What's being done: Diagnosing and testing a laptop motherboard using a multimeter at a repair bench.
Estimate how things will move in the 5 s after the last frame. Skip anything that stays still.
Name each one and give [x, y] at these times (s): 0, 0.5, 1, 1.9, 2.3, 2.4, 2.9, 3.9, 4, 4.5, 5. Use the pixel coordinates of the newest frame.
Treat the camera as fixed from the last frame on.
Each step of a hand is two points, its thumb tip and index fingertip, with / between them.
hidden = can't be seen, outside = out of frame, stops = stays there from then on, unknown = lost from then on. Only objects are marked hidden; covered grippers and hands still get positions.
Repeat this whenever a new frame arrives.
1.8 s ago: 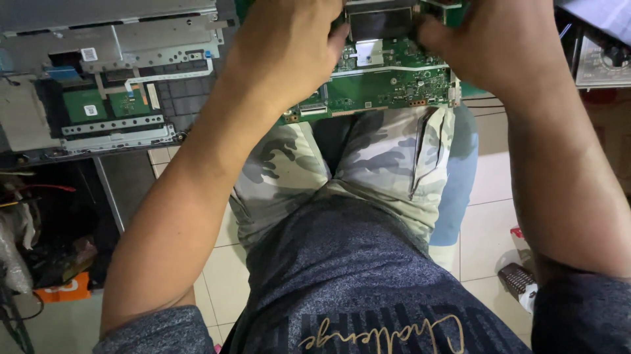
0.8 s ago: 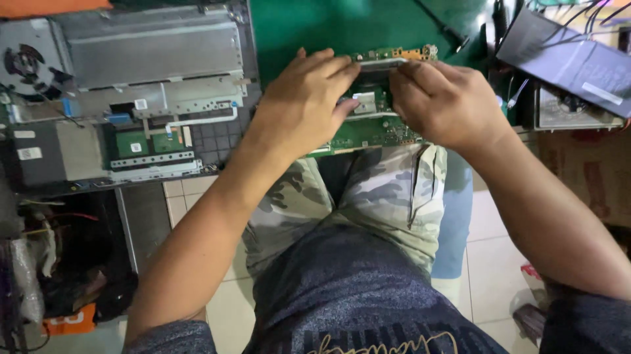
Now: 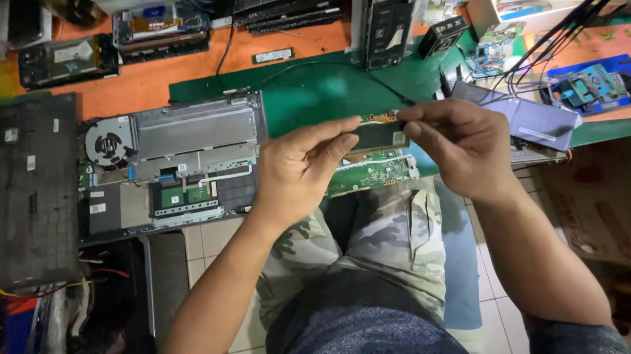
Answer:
green laptop motherboard: [367, 164] [367, 164] [367, 164] [367, 164] [367, 164] [351, 162] [372, 159] [345, 62] [338, 53] [320, 47] [317, 74]
black RAM module: [378, 138] [363, 218] [110, 187] outside hidden hidden hidden outside stops
left hand: [351, 139]/[354, 121] [356, 226]/[362, 208] [131, 181]/[128, 171] [5, 188]/outside [318, 215]/[290, 172] [320, 210]/[293, 167] [325, 211]/[296, 167] [317, 129]/[302, 104] [307, 116]/[293, 108] [291, 91]/[274, 77] [291, 114]/[316, 119]
right hand: [405, 124]/[404, 108] [402, 212]/[399, 194] [411, 264]/[416, 257] [388, 258]/[395, 259] [395, 198]/[407, 163] [399, 195]/[409, 168] [426, 200]/[453, 159] [461, 62]/[435, 51] [451, 53]/[424, 40] [427, 50]/[409, 55] [417, 56]/[452, 20]

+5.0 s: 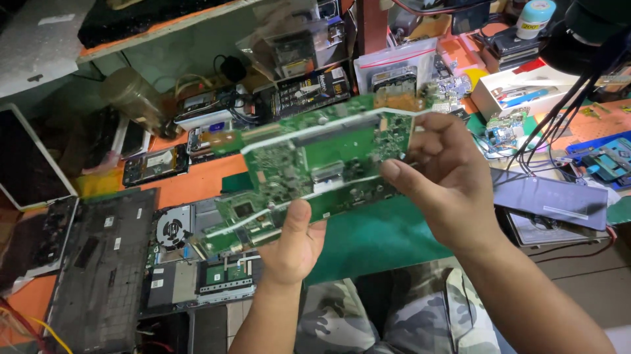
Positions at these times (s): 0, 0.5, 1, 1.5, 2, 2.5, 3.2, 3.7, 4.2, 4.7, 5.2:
green laptop motherboard: [323, 172] [323, 182] [310, 181] [314, 180] [320, 179] [323, 185] [370, 169] [352, 177] [346, 186] [350, 192] [349, 195]
left hand: [303, 204]/[327, 205] [301, 213]/[319, 238] [286, 213]/[288, 242] [292, 214]/[280, 245] [299, 218]/[276, 247] [304, 223]/[294, 229] [322, 239]/[339, 221] [341, 186]/[336, 183] [337, 181]/[332, 171] [338, 179]/[336, 180] [338, 178]/[335, 178]
right hand: [388, 165]/[413, 137] [383, 162]/[413, 147] [401, 192]/[392, 173] [406, 190]/[398, 172] [407, 188]/[400, 170] [404, 189]/[392, 177] [453, 162]/[455, 128] [395, 161]/[394, 141] [379, 209]/[379, 194] [379, 213]/[378, 196] [379, 217]/[378, 199]

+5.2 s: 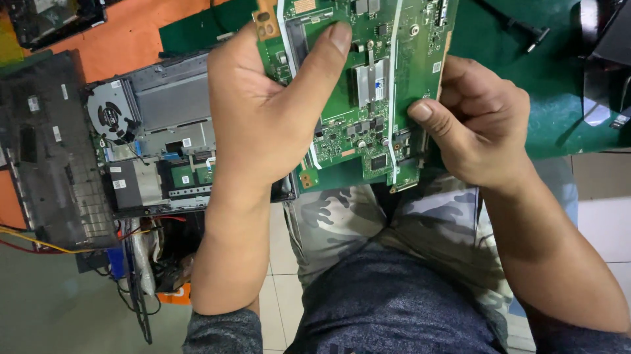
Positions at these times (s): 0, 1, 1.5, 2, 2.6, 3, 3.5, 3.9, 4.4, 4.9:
green laptop motherboard: [365, 69] [366, 74] [375, 72] [375, 73] [360, 77] [356, 77] [361, 83] [364, 85] [371, 86] [371, 86]
left hand: [339, 30]/[334, 31] [333, 98]/[300, 141] [331, 98]/[343, 83] [332, 100]/[344, 87] [318, 102]/[304, 122] [315, 101]/[306, 106] [324, 102]/[319, 127] [328, 104]/[322, 135] [337, 108]/[314, 152] [341, 111]/[327, 145]
right hand: [416, 105]/[418, 70] [356, 198]/[421, 188] [301, 218]/[360, 196] [297, 229]/[361, 199] [477, 96]/[521, 103] [507, 99]/[515, 56] [463, 121]/[477, 99] [464, 120]/[479, 100] stops

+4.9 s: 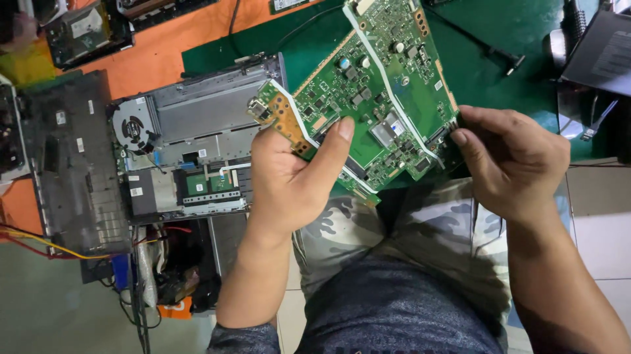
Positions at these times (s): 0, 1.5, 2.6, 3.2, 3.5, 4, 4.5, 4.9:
green laptop motherboard: [373, 103] [376, 107] [376, 117] [374, 116] [373, 114] [353, 111] stops
left hand: [348, 123]/[335, 152] [351, 134]/[339, 163] [350, 143]/[347, 160] [348, 141]/[345, 147] [346, 141]/[342, 134] [321, 135]/[305, 113] [307, 138]/[287, 121] [309, 139]/[291, 126]
right hand: [455, 130]/[465, 114] [456, 128]/[466, 114] [460, 130]/[469, 116] [462, 128]/[471, 117] [464, 126]/[473, 113] [472, 129]/[476, 106] [497, 123]/[478, 106] [500, 122]/[480, 105]

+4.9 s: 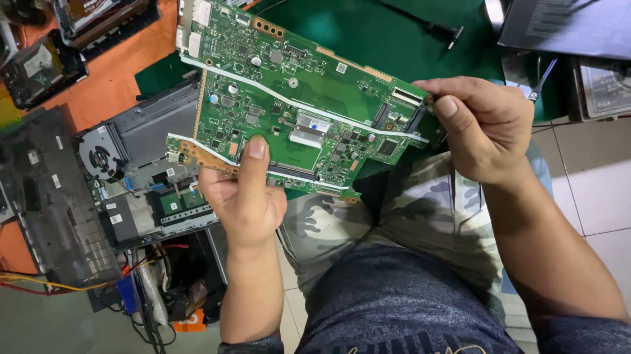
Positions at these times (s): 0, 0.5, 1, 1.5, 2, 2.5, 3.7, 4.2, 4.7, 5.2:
green laptop motherboard: [291, 114] [291, 116] [294, 117] [297, 118] [300, 119] [302, 118] [324, 112] [348, 123] [331, 120] [331, 121]
left hand: [257, 145]/[236, 136] [258, 145]/[238, 136] [264, 152]/[239, 136] [268, 156]/[240, 141] [268, 155]/[245, 136] [270, 155]/[246, 134] [302, 153]/[293, 134] [291, 276]/[303, 225] [279, 290]/[288, 251] [325, 291]/[329, 284]
right hand: [442, 99]/[423, 85] [441, 98]/[422, 86] [441, 95]/[422, 82] [440, 92]/[423, 81] [441, 91]/[423, 80] [441, 89]/[423, 78] [333, 191]/[329, 64] [371, 179]/[325, 85] [342, 187]/[305, 103] [343, 181]/[339, 128]

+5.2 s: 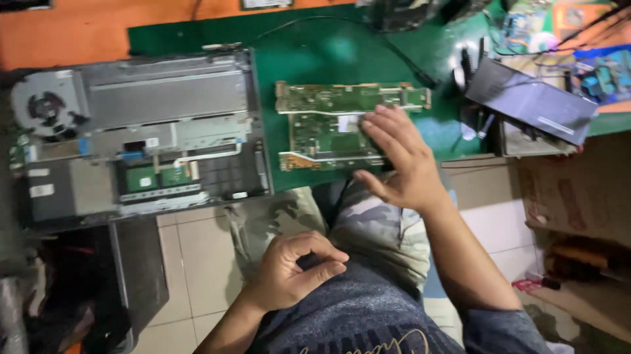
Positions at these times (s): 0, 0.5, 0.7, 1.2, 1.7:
flat black laptop battery: [530, 100] [530, 100] [520, 104] [521, 115] [400, 229]
left hand: [344, 266]/[346, 260] [369, 252]/[372, 249] [385, 256]/[388, 249] [362, 262]/[364, 252] [394, 268]/[396, 249]
right hand: [358, 174]/[365, 129] [525, 140]/[541, 107] [522, 146]/[556, 86] [518, 152]/[538, 110] [417, 272]/[434, 219]

